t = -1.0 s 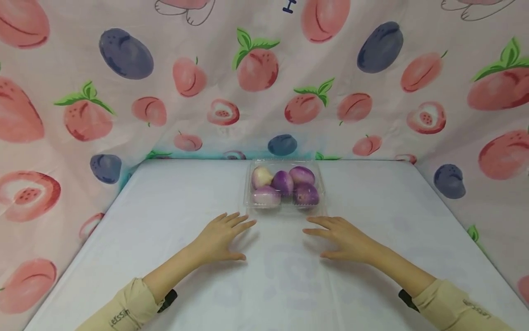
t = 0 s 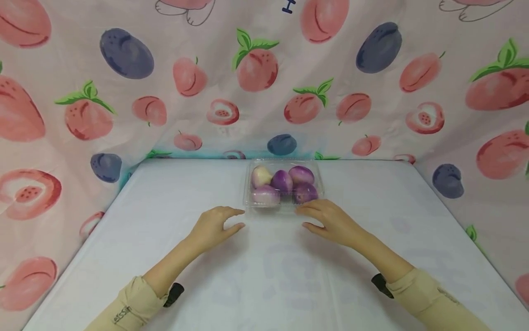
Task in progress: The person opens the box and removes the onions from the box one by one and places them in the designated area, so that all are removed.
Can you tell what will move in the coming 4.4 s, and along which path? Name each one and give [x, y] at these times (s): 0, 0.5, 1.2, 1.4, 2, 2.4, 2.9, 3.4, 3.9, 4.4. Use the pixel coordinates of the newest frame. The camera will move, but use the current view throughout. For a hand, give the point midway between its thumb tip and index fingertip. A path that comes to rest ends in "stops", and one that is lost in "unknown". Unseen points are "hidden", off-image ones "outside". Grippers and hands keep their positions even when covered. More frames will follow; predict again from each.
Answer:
left hand: [246, 219] [235, 199] [236, 196] [239, 199] [246, 202] stops
right hand: [300, 219] [280, 209] [251, 201] [247, 200] [245, 203] [246, 207] [247, 205] [248, 200] [246, 202] [259, 194]

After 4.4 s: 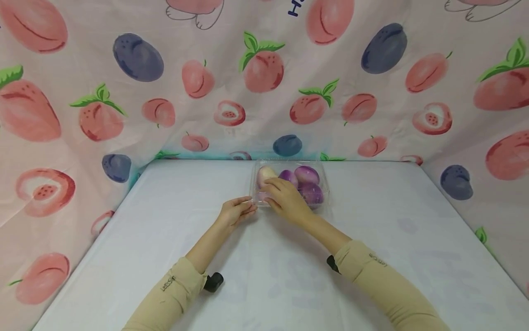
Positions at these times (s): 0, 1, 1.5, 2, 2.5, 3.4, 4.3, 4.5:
left hand: [253, 201] [275, 214] [307, 212] [317, 207] [318, 202] [316, 206] [316, 206] [310, 209]
right hand: [265, 193] [333, 199] [333, 203] [329, 206] [330, 201] [327, 183] [330, 173] [331, 170]

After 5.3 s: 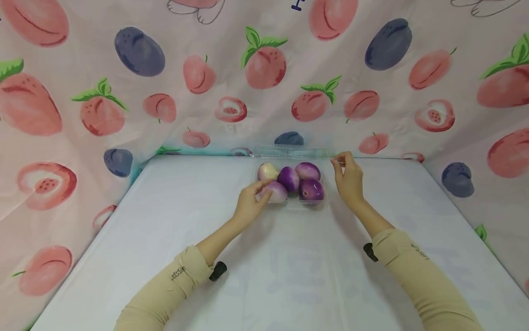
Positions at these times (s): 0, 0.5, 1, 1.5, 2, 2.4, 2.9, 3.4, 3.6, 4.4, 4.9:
clear plastic clamshell box: [290, 180] [291, 180] [290, 179] [290, 183] [291, 192] [291, 196] stops
right hand: [334, 160] [334, 156] [335, 151] [335, 148] [331, 152] [329, 154] [329, 159] unknown

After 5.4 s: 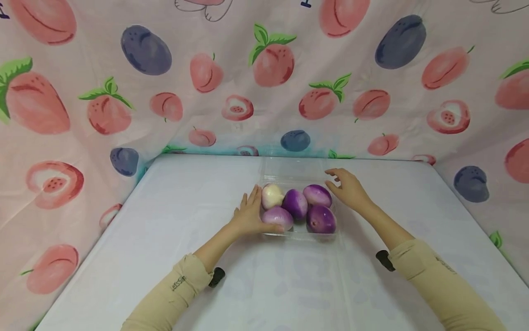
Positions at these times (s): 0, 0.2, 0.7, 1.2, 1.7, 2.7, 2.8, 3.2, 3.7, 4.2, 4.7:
purple and cream onion: [321, 220] [321, 220] [321, 220] [317, 218] [318, 222] [322, 195] [324, 190] [328, 184] [331, 184] [338, 184] [348, 179]
right hand: [328, 176] [329, 182] [325, 204] [325, 218] [326, 219] [327, 189] [328, 186] [331, 184] [332, 182] [340, 182] [350, 174]

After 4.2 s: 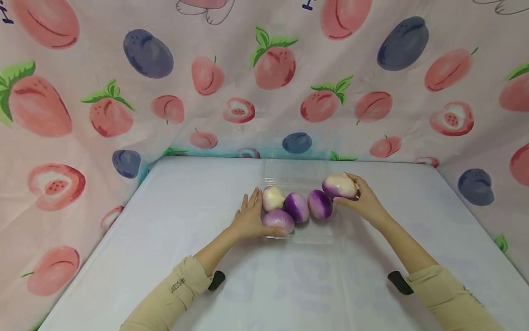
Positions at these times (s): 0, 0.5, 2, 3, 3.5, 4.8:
purple and cream onion: [339, 188] [350, 181] [351, 183] [349, 183] [353, 184] [354, 185]
right hand: [341, 184] [352, 177] [355, 182] [353, 182] [356, 178] [325, 193]

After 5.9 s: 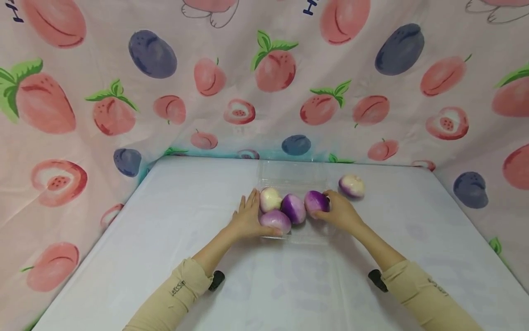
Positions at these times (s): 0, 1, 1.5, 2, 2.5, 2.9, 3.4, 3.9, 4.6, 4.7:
purple and pink onion: [317, 204] [319, 201] [320, 200] [326, 188] [334, 185] [341, 183] [354, 183] [365, 181] [377, 178] [379, 178]
right hand: [319, 203] [323, 201] [322, 196] [329, 183] [339, 182] [345, 183] [357, 183] [369, 183] [380, 177] [382, 177]

